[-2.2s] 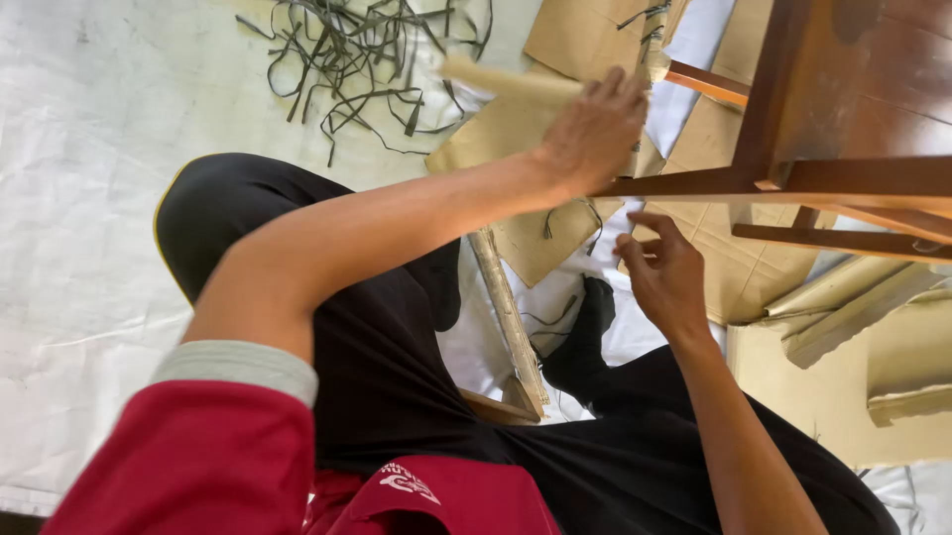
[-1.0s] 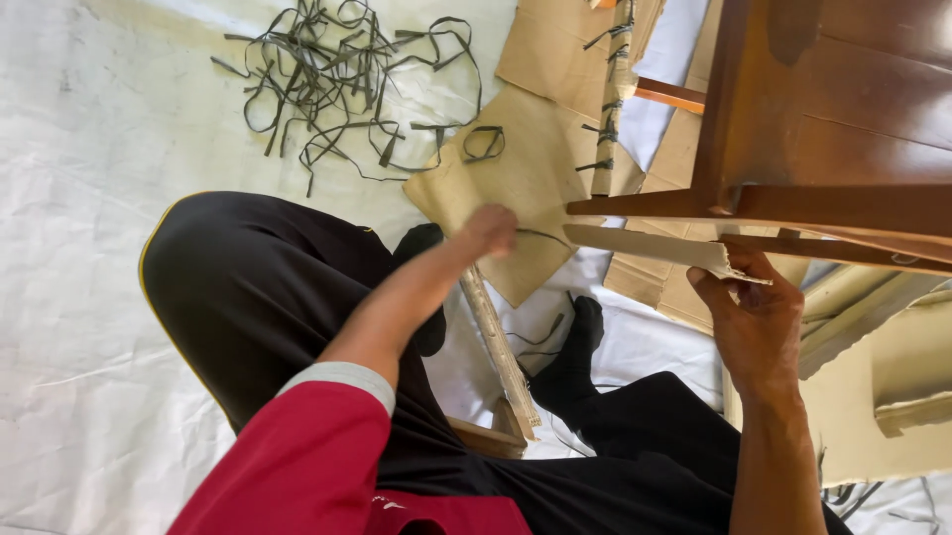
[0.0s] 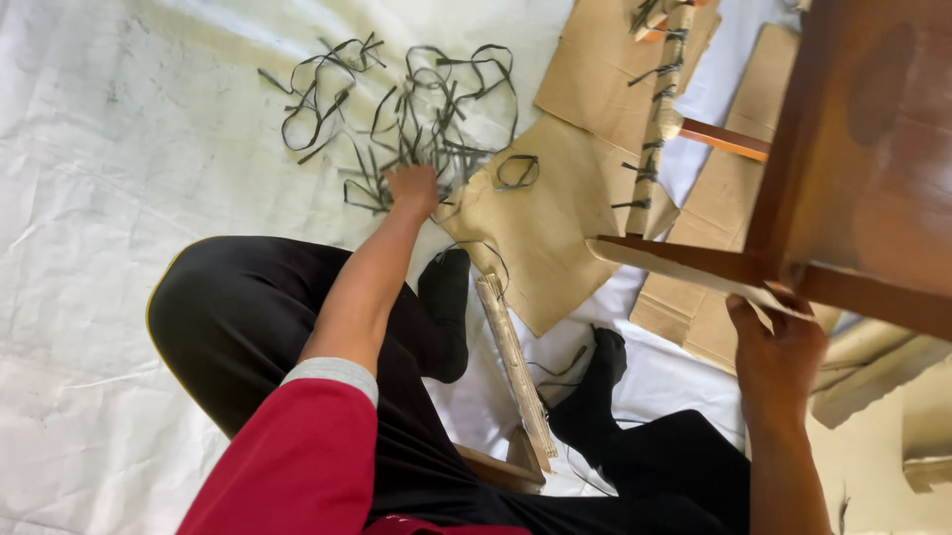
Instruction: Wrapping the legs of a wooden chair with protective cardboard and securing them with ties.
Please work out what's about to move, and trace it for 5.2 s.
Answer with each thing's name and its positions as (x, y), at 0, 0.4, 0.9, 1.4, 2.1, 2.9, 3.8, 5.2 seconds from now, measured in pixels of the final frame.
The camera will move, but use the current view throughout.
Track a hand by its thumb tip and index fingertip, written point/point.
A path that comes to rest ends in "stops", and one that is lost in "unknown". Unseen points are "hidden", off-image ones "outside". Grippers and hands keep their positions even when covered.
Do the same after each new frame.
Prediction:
folded cardboard strip: (696, 276) (699, 276) (736, 296) (756, 278) (749, 257) (764, 236) (768, 258) (781, 261)
black tie strip: hidden hidden (669, 293) (715, 285) (748, 267) (705, 281) (816, 320) (799, 334)
tangled bunch of black ties: (424, 137) (445, 155) (490, 158) stops
left hand: (430, 192)/(422, 189) (426, 185)/(445, 158) (697, 263)/(693, 244) (742, 286)/(761, 251) (755, 262)/(764, 234) (781, 258)/(764, 212) (786, 266)/(768, 229) (771, 252)/(793, 210)
right hand: (735, 306)/(755, 289) (736, 287)/(763, 286) (756, 306)/(795, 306) (771, 302)/(825, 312) outside (726, 286)/(736, 259) (860, 287)/(844, 278) (809, 263)/(813, 258)

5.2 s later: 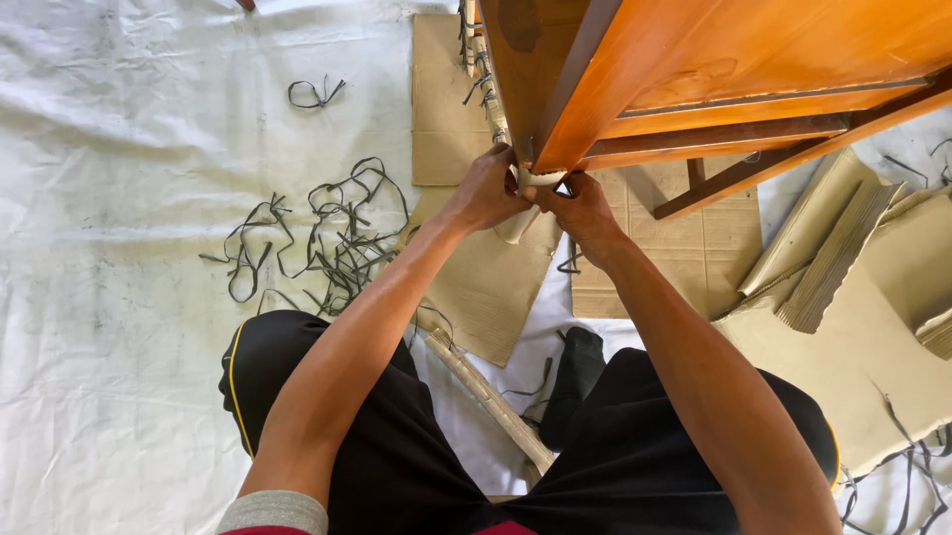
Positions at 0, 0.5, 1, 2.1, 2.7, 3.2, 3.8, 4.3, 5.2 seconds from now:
black tie strip: (570, 238) (568, 239) (570, 242) (567, 242) (570, 204) (538, 218) (533, 224) (534, 222) (541, 215)
left hand: (528, 198)/(525, 167) (536, 192)/(514, 149) (532, 196)/(516, 134) (537, 196)/(516, 161) stops
right hand: (521, 188)/(542, 186) (526, 193)/(543, 187) (528, 188)/(542, 181) (525, 188)/(537, 179) (615, 195)/(622, 198) (761, 175)/(811, 105) (584, 226)/(581, 136) (559, 208)/(573, 224) (567, 189)/(567, 166)

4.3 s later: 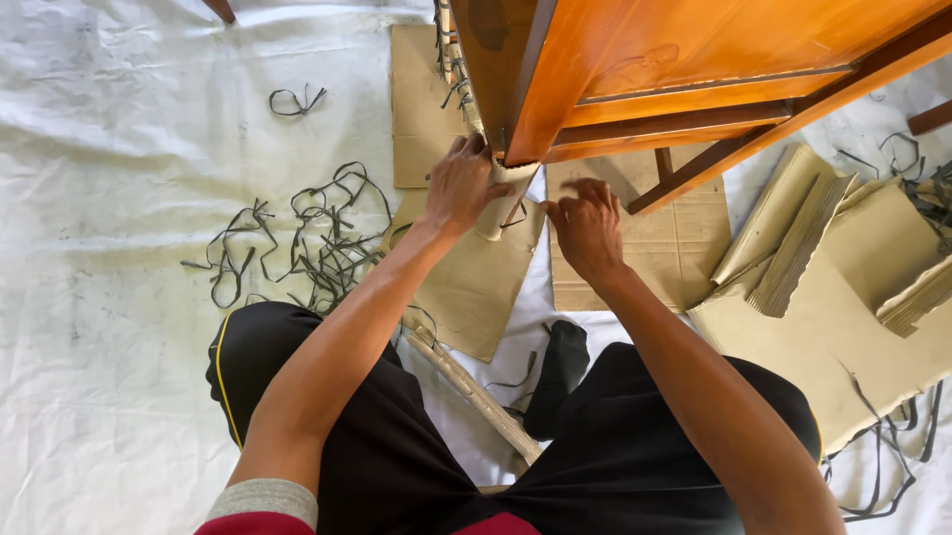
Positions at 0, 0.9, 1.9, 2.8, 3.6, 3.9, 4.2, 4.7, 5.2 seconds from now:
black tie strip: (516, 215) (524, 210) (537, 178) (535, 176) (509, 215) (508, 212) (501, 213) (494, 221) (496, 212)
left hand: (514, 189)/(494, 156) (513, 194)/(499, 161) (503, 193)/(473, 189) (500, 189)/(491, 194) (501, 207)/(497, 213) (507, 233)/(504, 235) (515, 236)/(505, 251) (499, 206)/(497, 196) (488, 214)/(492, 186)
right hand: (540, 202)/(555, 217) (548, 185)/(548, 164) (539, 187)/(539, 198) (533, 203)/(526, 198) (520, 201)/(514, 200) (510, 195)/(512, 195) (500, 199)/(495, 203) (501, 204)/(500, 209) (499, 206)/(494, 203)

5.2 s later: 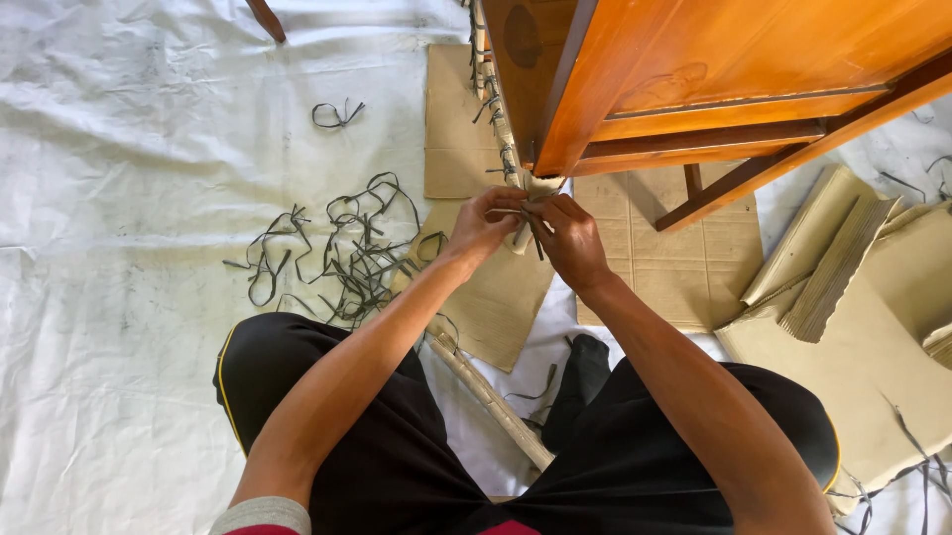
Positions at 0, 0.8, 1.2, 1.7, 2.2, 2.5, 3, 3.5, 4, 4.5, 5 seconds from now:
black tie strip: (527, 218) (538, 200) (545, 196) (536, 204) (534, 202) (536, 196) (551, 185) (549, 186) (535, 191) stops
left hand: (519, 221)/(524, 193) (499, 194)/(499, 203) (519, 160)/(519, 165) (528, 154)/(527, 155) (520, 149)/(518, 151) (487, 174)/(488, 187) (546, 188)/(548, 198) (529, 187)/(536, 198) (513, 187)/(526, 200) stops
right hand: (530, 212)/(525, 210) (555, 208)/(547, 211) (569, 187)/(560, 196) (568, 184)/(560, 184) (567, 181)/(560, 180) (572, 179)/(561, 177) (572, 180)/(565, 178) (559, 178)/(563, 179) (572, 174)/(564, 174) (595, 166)/(584, 166) (595, 172)/(585, 178)

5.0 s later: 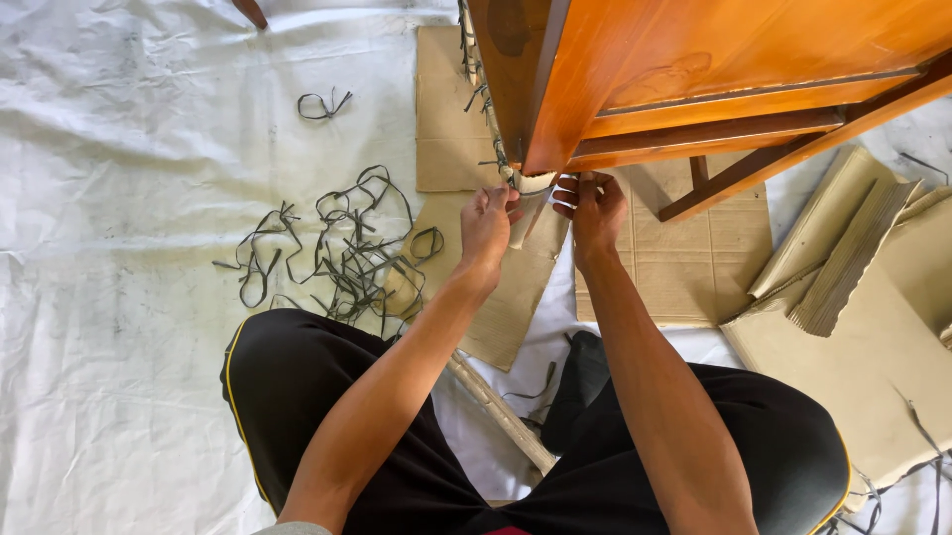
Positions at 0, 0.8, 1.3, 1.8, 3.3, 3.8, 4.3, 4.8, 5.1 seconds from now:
left hand: (500, 187)/(512, 198) (479, 174)/(492, 182) (477, 180)/(492, 189) (500, 173)/(507, 165) (546, 210)/(552, 196) (532, 205)/(533, 202) (542, 223)/(536, 223) (518, 209)/(530, 193) (523, 200)/(524, 196)
right hand: (590, 171)/(579, 177) (587, 174)/(578, 178) (600, 179)/(591, 184) (620, 184)/(610, 187) (543, 206)/(552, 210) (548, 197)/(536, 199) (540, 203)/(529, 199) stops

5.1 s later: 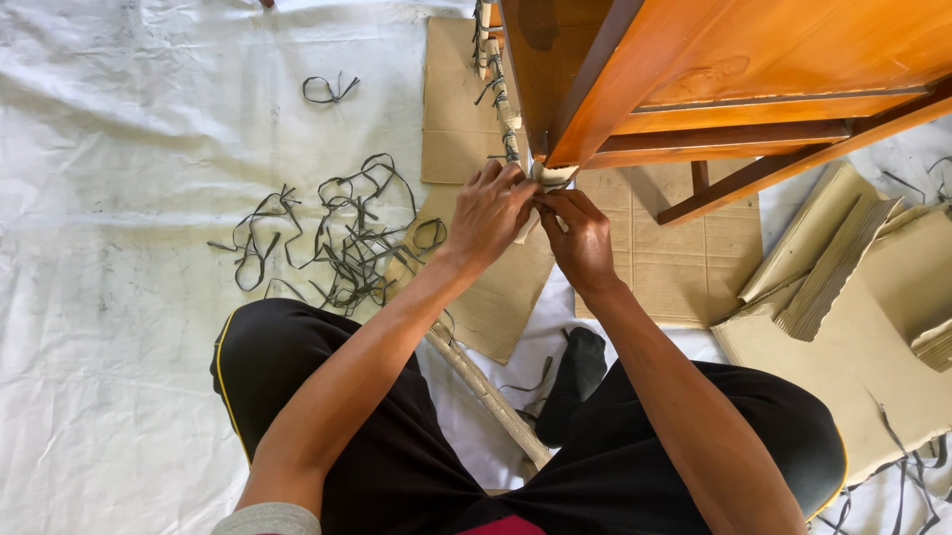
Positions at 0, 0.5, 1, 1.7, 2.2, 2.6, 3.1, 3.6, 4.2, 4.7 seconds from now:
left hand: (527, 196)/(529, 192) (532, 195)/(525, 193) (535, 197)/(526, 196) (518, 177)/(517, 182) (520, 170)/(517, 177) (519, 171)/(517, 175) (537, 190)/(532, 186) (540, 188)/(541, 189) (536, 197)/(532, 199) (533, 200)/(531, 198)
right hand: (543, 204)/(537, 200) (541, 195)/(538, 200) (542, 196)/(544, 205) (552, 196)/(550, 205) (544, 201)/(556, 194) (560, 193)/(556, 204) (556, 194)/(552, 202) (540, 208)/(530, 211) (541, 204)/(539, 207) (544, 202)/(537, 199)

